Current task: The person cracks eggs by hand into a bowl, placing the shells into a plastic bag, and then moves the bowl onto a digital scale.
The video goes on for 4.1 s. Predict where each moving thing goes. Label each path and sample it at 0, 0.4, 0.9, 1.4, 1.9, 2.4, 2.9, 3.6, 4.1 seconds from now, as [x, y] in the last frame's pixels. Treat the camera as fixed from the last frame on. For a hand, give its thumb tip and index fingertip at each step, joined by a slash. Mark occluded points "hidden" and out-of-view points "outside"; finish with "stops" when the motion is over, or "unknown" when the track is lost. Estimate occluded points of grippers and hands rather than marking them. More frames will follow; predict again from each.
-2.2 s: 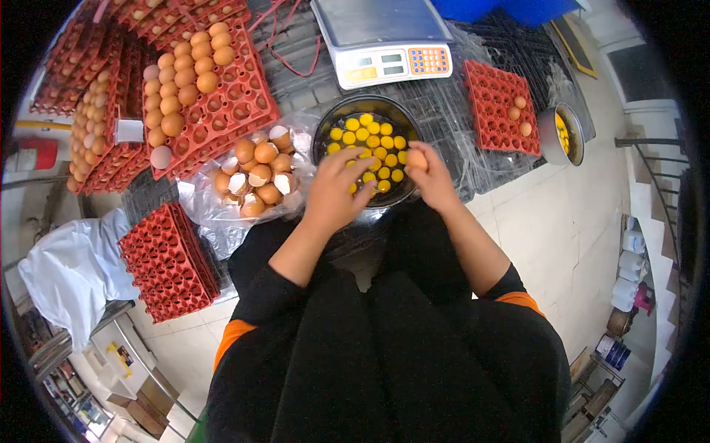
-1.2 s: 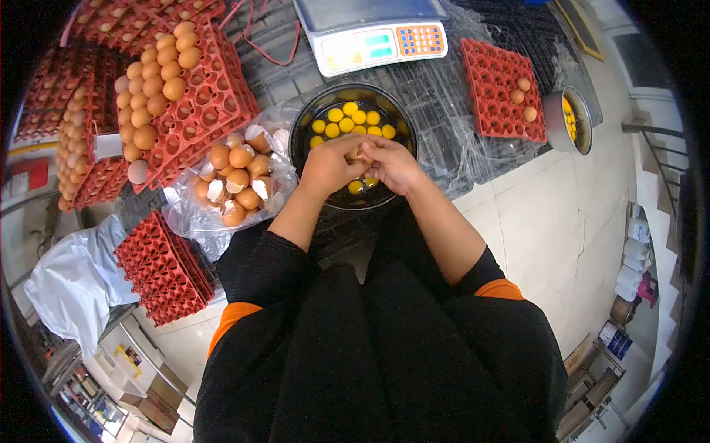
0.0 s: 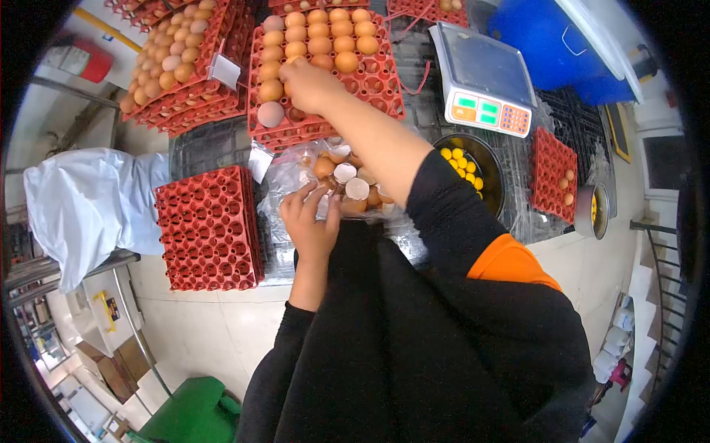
clear plastic bag of eggshells: [333, 183] [333, 183] [333, 183] [333, 183] [333, 183] [333, 183] [338, 181] [347, 168] [347, 168]
brown egg: [294, 86] [484, 180] [505, 209] [495, 194] [485, 187] [476, 181] hidden hidden hidden
brown egg: [346, 62] [346, 62] [346, 62] [346, 62] [346, 62] [346, 62] [346, 62] [448, 131] [493, 219]
left hand: [333, 198]/[323, 189] [354, 194]/[347, 183] [472, 204]/[478, 189] [492, 201]/[502, 184] [481, 191]/[493, 177] [404, 179]/[404, 151] [300, 185]/[282, 181] [300, 195]/[287, 194] [464, 195]/[462, 187]
right hand: [291, 97]/[281, 74] [479, 186]/[489, 166] [503, 214]/[510, 195] [507, 186]/[495, 185] [493, 183]/[480, 177] [467, 191]/[471, 167] [347, 167]/[346, 150] [437, 140]/[445, 120] [490, 227]/[495, 209]

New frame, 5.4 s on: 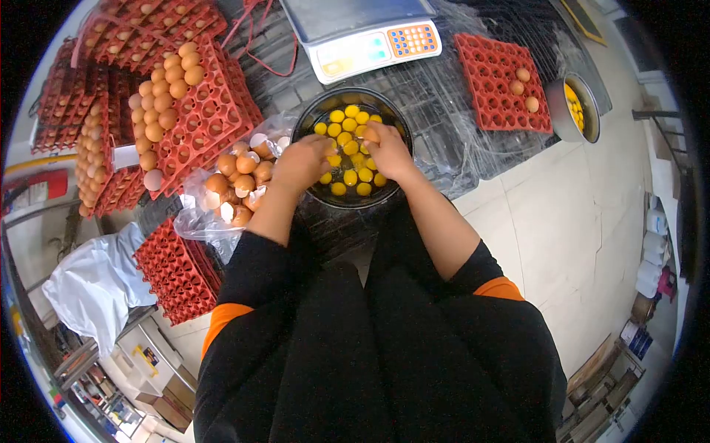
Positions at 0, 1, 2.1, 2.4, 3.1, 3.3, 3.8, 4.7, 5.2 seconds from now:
metal bowl of cracked eggs: [352, 147] [352, 147] [352, 147] [352, 147] [352, 145] [352, 144] [378, 76] outside outside
clear plastic bag of eggshells: [234, 181] [243, 182] [214, 209] [232, 209] stops
left hand: [325, 161]/[331, 142] [186, 232]/[181, 217] [146, 293]/[124, 280] [143, 310]/[120, 311] [309, 272]/[294, 244] [324, 252]/[313, 230] [346, 242]/[327, 214] unknown
right hand: [366, 142]/[370, 122] [272, 156]/[285, 140] [138, 169]/[149, 171] [311, 109]/[322, 101] [398, 159]/[404, 155] [402, 158]/[404, 149] [435, 112]/[434, 107] outside [378, 114]/[374, 122]

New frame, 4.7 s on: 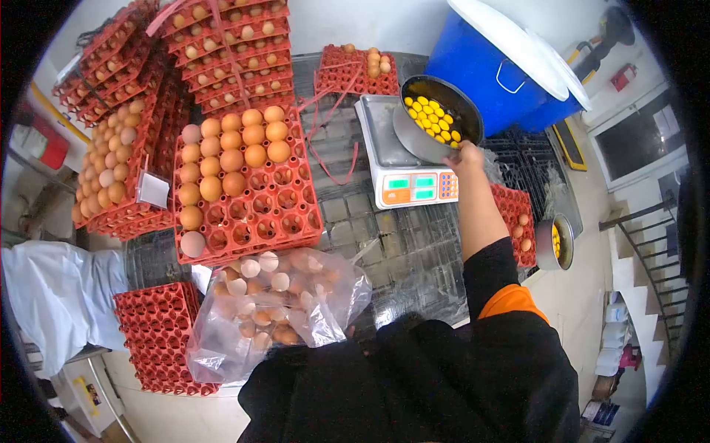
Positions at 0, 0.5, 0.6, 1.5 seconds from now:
right hand: [459, 139]/[457, 141] [422, 250]/[416, 256] [424, 244]/[420, 249] [423, 251]/[416, 257]

